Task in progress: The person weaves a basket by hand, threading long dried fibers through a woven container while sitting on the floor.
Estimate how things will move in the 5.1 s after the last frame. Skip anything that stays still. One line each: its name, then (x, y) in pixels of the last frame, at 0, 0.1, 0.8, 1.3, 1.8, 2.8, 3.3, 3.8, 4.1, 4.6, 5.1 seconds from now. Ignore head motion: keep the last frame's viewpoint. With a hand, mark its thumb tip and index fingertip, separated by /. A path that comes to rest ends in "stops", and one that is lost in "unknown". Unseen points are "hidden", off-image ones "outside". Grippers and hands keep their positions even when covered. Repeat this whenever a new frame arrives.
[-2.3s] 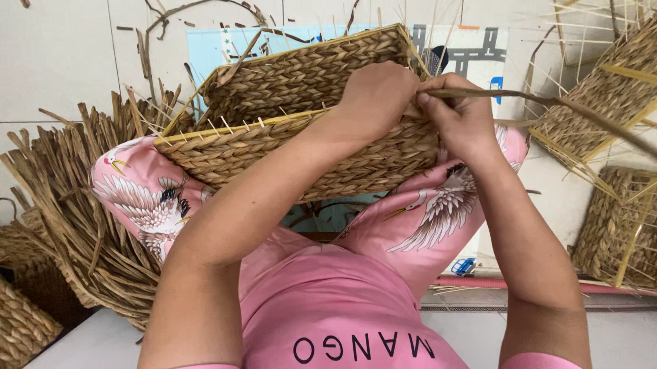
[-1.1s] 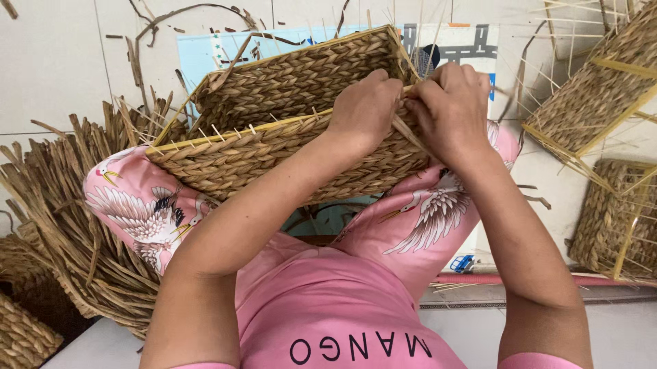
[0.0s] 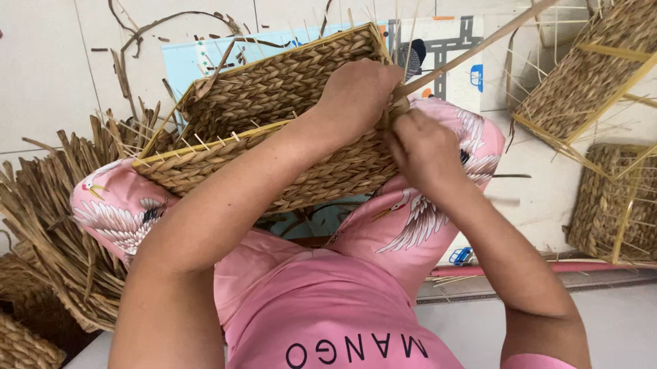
rectangular woven basket with yellow rim: (277, 123) (278, 125) (286, 129) (285, 125) (285, 127) (284, 127) (282, 123) (287, 127) (291, 127) (376, 115) (372, 142)
long brown dried fiber strand: (477, 49) (478, 50) (395, 111) (526, 135) (515, 113) (415, 85) (471, 62) (512, 62) (458, 77) (443, 200) (360, 100)
thin tan dried fiber strand: (388, 121) (396, 156) (387, 122) (428, 163) (428, 163) (428, 163) (428, 163) (428, 163) (424, 102) (422, 204) (330, 199)
left hand: (382, 96)/(389, 89) (385, 97)/(389, 91) (386, 86)/(385, 92) (378, 95)/(377, 98) (381, 97)/(382, 95) (390, 94)/(375, 104) (383, 74)/(379, 78) (410, 90)/(412, 83) (412, 104)/(411, 98) (356, 192)/(363, 188) (265, 181)/(267, 175)
right hand: (394, 135)/(402, 129) (395, 134)/(400, 126) (390, 107)/(394, 101) (400, 107)/(402, 100) (412, 109)/(412, 97) (433, 80)/(431, 81) (511, 37)/(500, 44) (456, 122)/(448, 116) (436, 105)/(439, 102) (499, 76)/(513, 48) (430, 81)/(453, 57)

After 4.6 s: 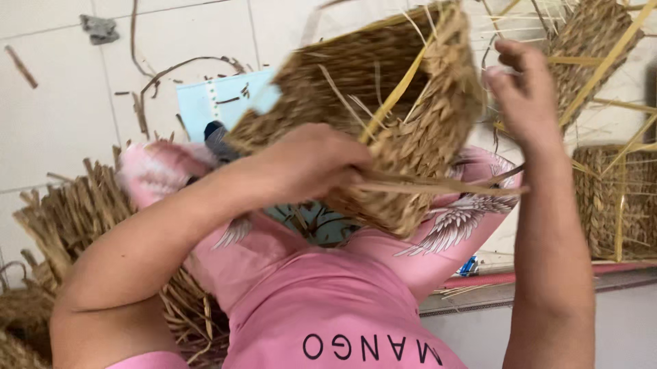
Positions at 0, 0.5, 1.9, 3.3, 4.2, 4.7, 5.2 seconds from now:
rectangular woven basket with yellow rim: (375, 113) (367, 149) (290, 131) (299, 125) stops
long brown dried fiber strand: (441, 184) (357, 98) (358, 105) (379, 112) (384, 119) (357, 142) (357, 142)
thin tan dried fiber strand: (421, 189) (321, 202) (183, 246) stops
long thick golden dried fiber strand: hidden hidden hidden (164, 205) outside (269, 202) (313, 205)
left hand: (358, 180)/(364, 177) (271, 178)/(272, 172) (215, 176)/(212, 166) (172, 186)/(175, 185) outside (181, 214)/(180, 211) (204, 216)/(197, 209)
right hand: (488, 73)/(499, 49) (424, 83)/(444, 61) (361, 101)/(357, 115) (387, 135)/(385, 133) (378, 150)/(374, 152) (347, 195)/(346, 198) (356, 232)/(358, 205)

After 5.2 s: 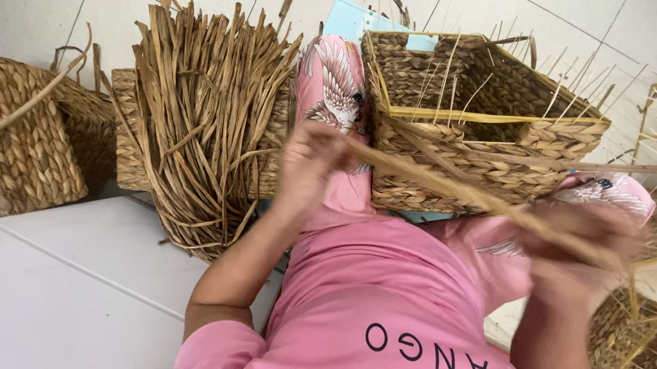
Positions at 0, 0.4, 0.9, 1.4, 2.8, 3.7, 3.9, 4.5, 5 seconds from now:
rectangular woven basket with yellow rim: (477, 121) (477, 121) (471, 114) (467, 110) (468, 118) (467, 121) (468, 124) (467, 126) (464, 127)
long brown dried fiber strand: (554, 164) (554, 164) (496, 144) (404, 114) (536, 73) (496, 85) hidden hidden hidden
thin tan dried fiber strand: (436, 159) (436, 159) (396, 124) (310, 99) (390, 199) (401, 211) (412, 214) (460, 127) (534, 109)
long thick golden dried fiber strand: (472, 195) (479, 268) (459, 241) (452, 228) (511, 180) (514, 216) (432, 150) (454, 158) (459, 228)
left hand: (345, 144)/(342, 135) (399, 183)/(405, 180) (384, 113)/(379, 109) (356, 112)/(360, 112) (396, 119)/(402, 107) (393, 120)/(386, 115) (398, 123)/(405, 113) (401, 125)/(400, 123) (401, 120)/(402, 113)
right hand: (498, 240)/(506, 218) (419, 210)/(419, 193) (404, 158)/(412, 153) (395, 126)/(401, 125) (409, 159)/(403, 141) (418, 146)/(426, 141) (429, 166)/(450, 141) (432, 132)/(438, 119) (416, 149)/(411, 139)

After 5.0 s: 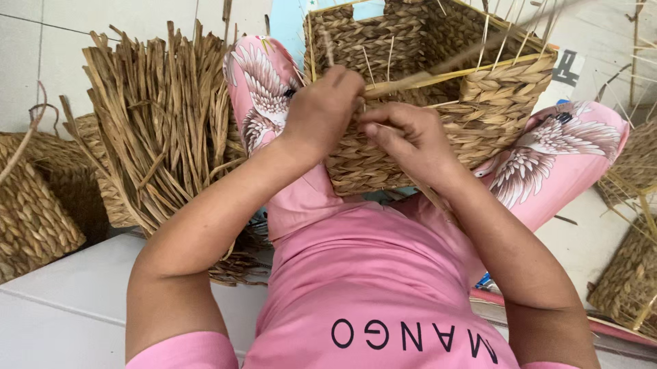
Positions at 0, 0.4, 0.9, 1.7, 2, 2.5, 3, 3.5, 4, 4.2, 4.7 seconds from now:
thin tan dried fiber strand: (462, 59) (383, 105) (375, 138) (412, 55) (395, 149) (394, 170) (396, 173) (480, 62) (457, 72) (393, 121) (408, 192)
long thick golden dried fiber strand: (433, 197) (431, 193) (480, 131) (488, 85) (474, 98) (508, 138) (517, 132) (522, 146) (418, 138) (506, 214) (477, 168)
left hand: (357, 96)/(355, 89) (363, 100)/(355, 99) (373, 105)/(372, 101) (368, 110)/(362, 105) (363, 110)/(365, 101) (377, 103)/(377, 93) (382, 95)/(386, 84) (383, 104)/(382, 94) (381, 104)/(385, 95) (380, 107)/(381, 100) (329, 12)/(330, 8)
right hand: (375, 124)/(368, 114) (399, 104)/(409, 106) (384, 148)/(398, 122) (388, 110)/(385, 90) (391, 98)/(379, 105) (412, 101)/(415, 84) (397, 144)/(416, 128) (408, 103)/(409, 97) (414, 89)/(420, 89) (395, 109)/(396, 99) (390, 119)/(391, 102)

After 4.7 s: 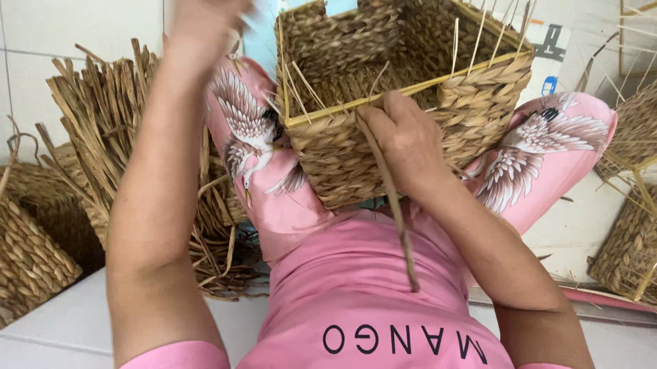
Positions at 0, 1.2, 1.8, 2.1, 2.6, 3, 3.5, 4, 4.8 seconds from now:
rectangular woven basket with yellow rim: (398, 97) (399, 85) (392, 86) (393, 86) (393, 84) (394, 91) (392, 88) (391, 87) (395, 82)
thin tan dried fiber strand: (393, 200) (383, 115) (406, 79) (418, 80) (378, 115) (390, 172) (467, 107) (379, 111) hidden
long thick golden dried fiber strand: (460, 172) (377, 142) (379, 147) (380, 140) (370, 127) (377, 131) (377, 131) (380, 134) (492, 160)
left hand: (290, 18)/(292, 12) (323, 71)/(334, 70) (373, 98)/(362, 99) (387, 98)/(386, 103) (375, 96)/(372, 103) (378, 104)/(373, 114) (372, 102)/(371, 110) (367, 100)/(361, 108) (369, 83)/(360, 93)
right hand: (367, 126)/(365, 109) (385, 126)/(384, 114) (394, 119)/(398, 109) (393, 113)/(401, 101) (382, 144)/(386, 135) (420, 164)/(392, 137) (432, 118)/(424, 100) (387, 120)/(387, 107) (393, 121)/(398, 113)

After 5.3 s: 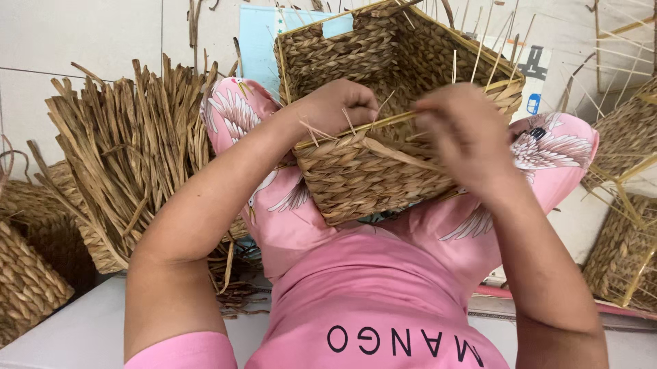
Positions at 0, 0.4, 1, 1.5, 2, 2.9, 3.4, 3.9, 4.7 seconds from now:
rectangular woven basket with yellow rim: (395, 109) (396, 110) (402, 112) (398, 108) (401, 111) (406, 110) (415, 112) (432, 110) (430, 109)
long thick golden dried fiber strand: (411, 160) (479, 190) (468, 175) (482, 196) (501, 163) (493, 148) (498, 168) (518, 129) (365, 88)
left hand: (373, 118)/(372, 118) (366, 138)/(385, 133) (299, 85)/(299, 84) (295, 65)/(297, 61) (365, 125)/(364, 121) (392, 103)/(388, 111) (412, 113)/(405, 115) (423, 121)/(417, 115) (312, 49)/(294, 12)
right hand: (420, 124)/(419, 113) (402, 137)/(410, 129) (394, 155)/(401, 144) (375, 159)/(381, 135) (405, 125)/(418, 120) (407, 156)/(412, 140) (414, 157)/(418, 145) (441, 152)/(444, 143) (423, 164)/(427, 152)

